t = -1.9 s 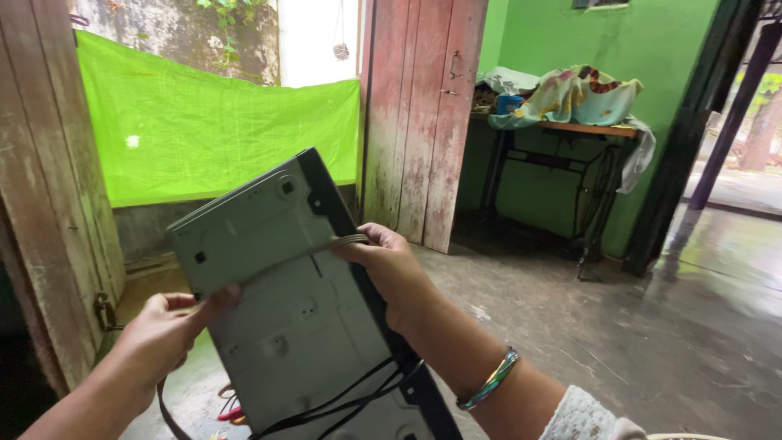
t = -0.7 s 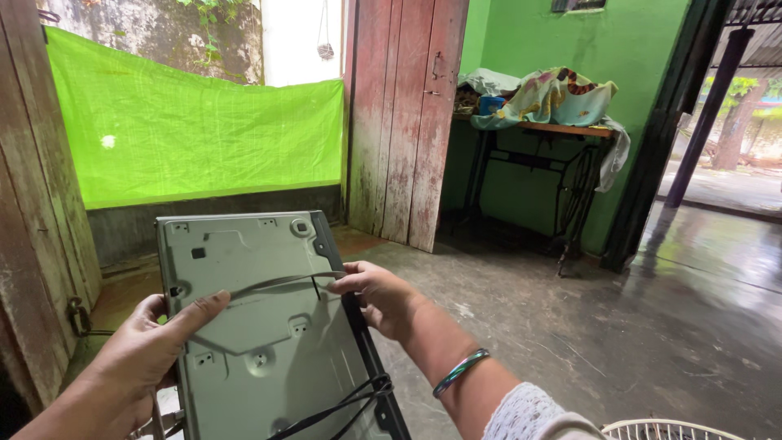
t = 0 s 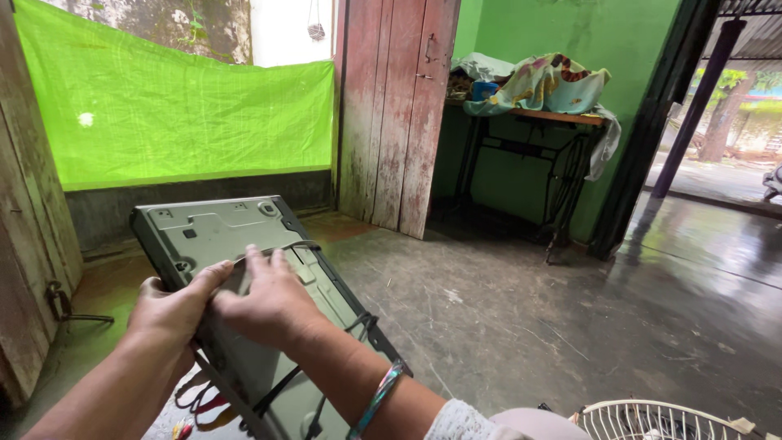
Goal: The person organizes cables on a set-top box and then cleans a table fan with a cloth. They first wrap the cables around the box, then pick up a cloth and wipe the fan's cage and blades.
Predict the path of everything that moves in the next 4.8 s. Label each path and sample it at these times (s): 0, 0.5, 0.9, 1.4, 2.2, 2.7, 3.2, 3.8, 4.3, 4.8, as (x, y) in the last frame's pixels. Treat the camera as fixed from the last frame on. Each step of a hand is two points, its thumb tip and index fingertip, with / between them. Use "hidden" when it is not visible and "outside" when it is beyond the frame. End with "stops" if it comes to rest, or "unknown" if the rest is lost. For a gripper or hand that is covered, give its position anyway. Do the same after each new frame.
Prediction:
black and grey set-top box: (271, 324) (271, 307) (271, 313) (254, 303) (277, 335) (286, 345) (270, 338) (281, 340) (291, 327) (310, 322)
grey AV cable with coloured plugs: (263, 253) (262, 243) (267, 252) (260, 267) (276, 292) (286, 294) (273, 286) (281, 290) (311, 299) (285, 270)
left hand: (222, 263)/(196, 277) (230, 255)/(215, 269) (242, 260)/(204, 265) (251, 262)/(203, 267) (277, 301)/(259, 293) (273, 308)/(280, 289) (260, 299)/(271, 312) (265, 305)/(274, 327) (310, 312)/(324, 325) (257, 292)/(268, 314)
right hand: (215, 297)/(260, 245) (205, 348)/(257, 250) (211, 328)/(260, 267) (197, 321)/(249, 283) (246, 323)/(274, 321) (275, 326)/(285, 324) (275, 317)/(278, 308) (287, 319)/(295, 300) (295, 299)/(310, 290) (319, 283)/(330, 264)

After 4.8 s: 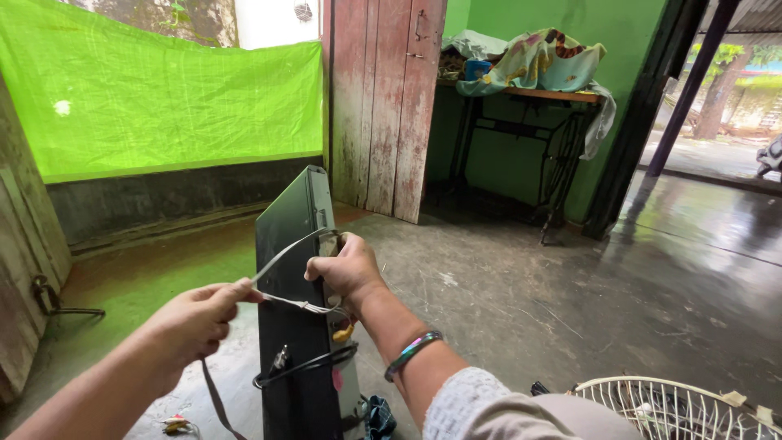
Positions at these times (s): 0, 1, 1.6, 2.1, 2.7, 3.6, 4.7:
black and grey set-top box: (303, 312) (238, 319) (225, 325) (221, 349) (229, 345) (264, 344) (253, 343)
grey AV cable with coloured plugs: (275, 259) (237, 258) (239, 249) (237, 293) (236, 281) (182, 404) (240, 283)
left hand: (246, 283)/(259, 304) (180, 278)/(159, 299) (182, 262)/(164, 274) (222, 296)/(159, 296) (209, 293)/(145, 311) (247, 285)/(185, 305) (197, 315)/(200, 328)
right hand: (310, 271)/(322, 252) (284, 293)/(286, 268) (296, 284)/(289, 263) (236, 318)/(280, 296) (162, 387)/(202, 317) (235, 349)/(246, 311) (271, 305)/(280, 282)

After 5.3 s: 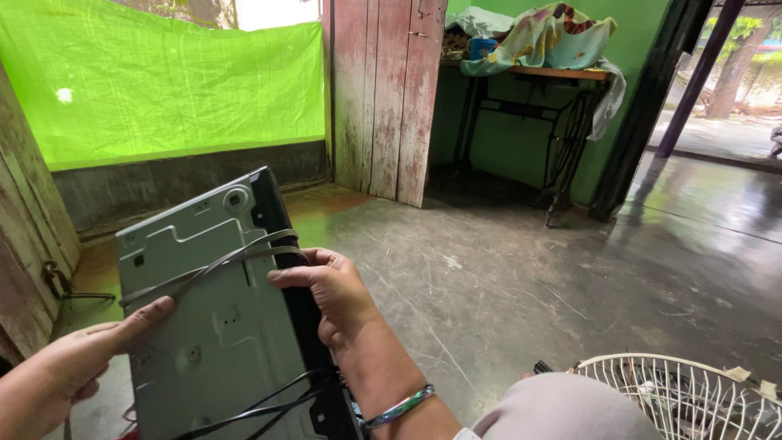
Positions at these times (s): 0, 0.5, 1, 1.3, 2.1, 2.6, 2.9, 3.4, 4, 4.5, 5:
black and grey set-top box: (232, 324) (211, 335) (231, 334) (226, 324) (209, 324) (195, 289) (191, 288) (210, 294) (227, 330) (285, 367) (311, 376)
grey AV cable with coloured plugs: (220, 262) (212, 261) (219, 273) (203, 265) (204, 265) (166, 252) (163, 247) (161, 233) (191, 262) (247, 333) (285, 351)
left hand: (155, 308)/(145, 338) (158, 287)/(160, 305) (204, 285)/(188, 284) (188, 277)/(171, 305) (195, 277)/(180, 299) (160, 257)/(159, 275) (161, 250)/(150, 273) (197, 258)/(155, 283) (193, 284)/(175, 279) (239, 347)/(240, 331) (279, 361)/(280, 345)
right hand: (275, 273)/(282, 257) (288, 266)/(280, 263) (212, 292)/(269, 262) (144, 364)/(212, 276) (190, 373)/(205, 295) (210, 349)/(187, 296) (213, 331)/(203, 286) (221, 316)/(227, 279) (253, 325)/(245, 291) (302, 353)/(289, 332) (336, 357)/(323, 341)

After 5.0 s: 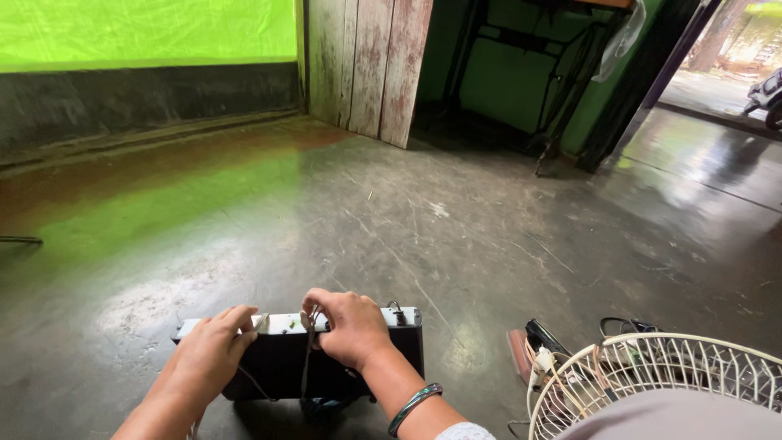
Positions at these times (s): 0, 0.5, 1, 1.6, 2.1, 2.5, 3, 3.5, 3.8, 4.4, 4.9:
black and grey set-top box: (293, 354) (325, 356) (328, 357) (328, 356) (304, 329) (258, 310) (245, 296) (244, 312) (260, 319) (249, 316) (266, 316)
grey AV cable with coloured plugs: (260, 325) (305, 330) (303, 333) (295, 339) (293, 306) (253, 278) (231, 263) (239, 266) (245, 271) (243, 279) (246, 273)
left hand: (253, 335)/(254, 315) (297, 343)/(289, 340) (297, 345)/(291, 343) (294, 361)/(293, 346) (284, 323)/(284, 321) (228, 296)/(230, 299) (157, 303)/(115, 298) (160, 286)/(163, 295) (201, 283)/(200, 292) (229, 294)/(186, 302) (256, 286)/(197, 300)
right hand: (325, 333)/(309, 315) (358, 342)/(354, 317) (329, 364)/(317, 329) (304, 354)/(302, 333) (312, 313)/(309, 294) (265, 307)/(279, 263) (271, 288)/(287, 250) (302, 277)/(298, 261) (318, 268)/(324, 263) (191, 401)/(251, 282) (235, 357)/(272, 310)

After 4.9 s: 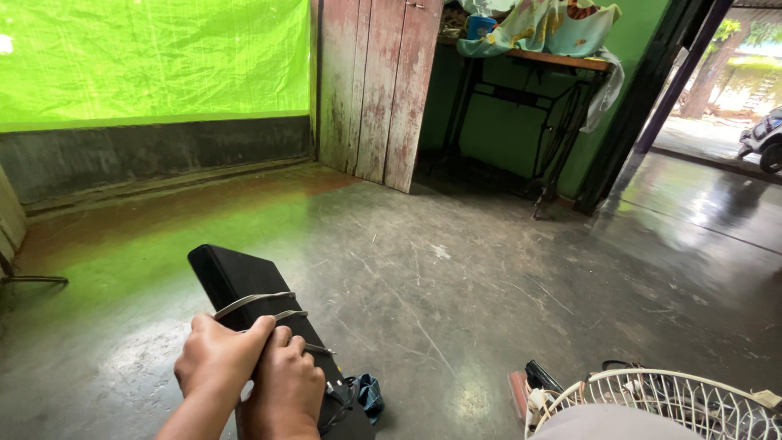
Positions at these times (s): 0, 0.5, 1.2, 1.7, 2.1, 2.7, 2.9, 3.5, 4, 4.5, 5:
black and grey set-top box: (275, 348) (266, 329) (263, 333) (243, 327) (251, 342) (258, 354) (254, 353) (248, 361) (250, 379) (251, 407) (250, 413)
grey AV cable with coloured plugs: (259, 308) (266, 281) (271, 277) (237, 276) (245, 308) (234, 308) (231, 307) (226, 322) (234, 341) (233, 379) (234, 387)
left hand: (267, 320)/(214, 333) (291, 293)/(245, 288) (231, 323)/(238, 312) (182, 328)/(174, 341) (215, 353)/(206, 338) (233, 329)/(217, 325) (223, 329)/(212, 335) (230, 336)/(212, 345) (245, 355)/(216, 362) (243, 386)/(215, 403) (245, 390)/(203, 416)
right hand: (247, 386)/(282, 342) (274, 348)/(295, 329) (280, 324)/(294, 299) (287, 328)/(291, 294) (305, 302)/(312, 283) (249, 337)/(302, 287) (220, 374)/(257, 306) (234, 438)/(250, 339) outside/(260, 359) outside/(257, 410) outside/(259, 420)

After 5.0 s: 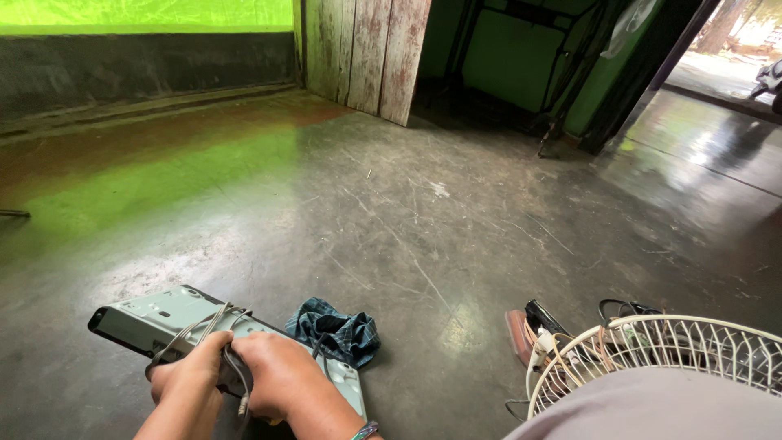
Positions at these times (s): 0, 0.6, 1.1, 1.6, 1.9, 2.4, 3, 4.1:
black and grey set-top box: (232, 354) (234, 373) (234, 381) (237, 382) (239, 380) (238, 377) (252, 360) (255, 316)
grey AV cable with coloured plugs: (214, 328) (216, 346) (208, 355) (219, 355) (215, 351) (198, 346) (198, 329) (218, 287)
left hand: (226, 331)/(182, 356) (230, 347)/(180, 385) (228, 349)/(190, 383) (237, 342)/(237, 357) (240, 351)/(240, 377) (218, 356)/(214, 378) (219, 340)/(214, 349) (226, 316)/(225, 305)
right hand: (256, 393)/(241, 363) (256, 397)/(234, 366) (257, 403)/(231, 369) (261, 398)/(236, 360) (265, 394)/(241, 356) (265, 391)/(240, 352) (227, 359)/(228, 334) (239, 312)/(251, 277)

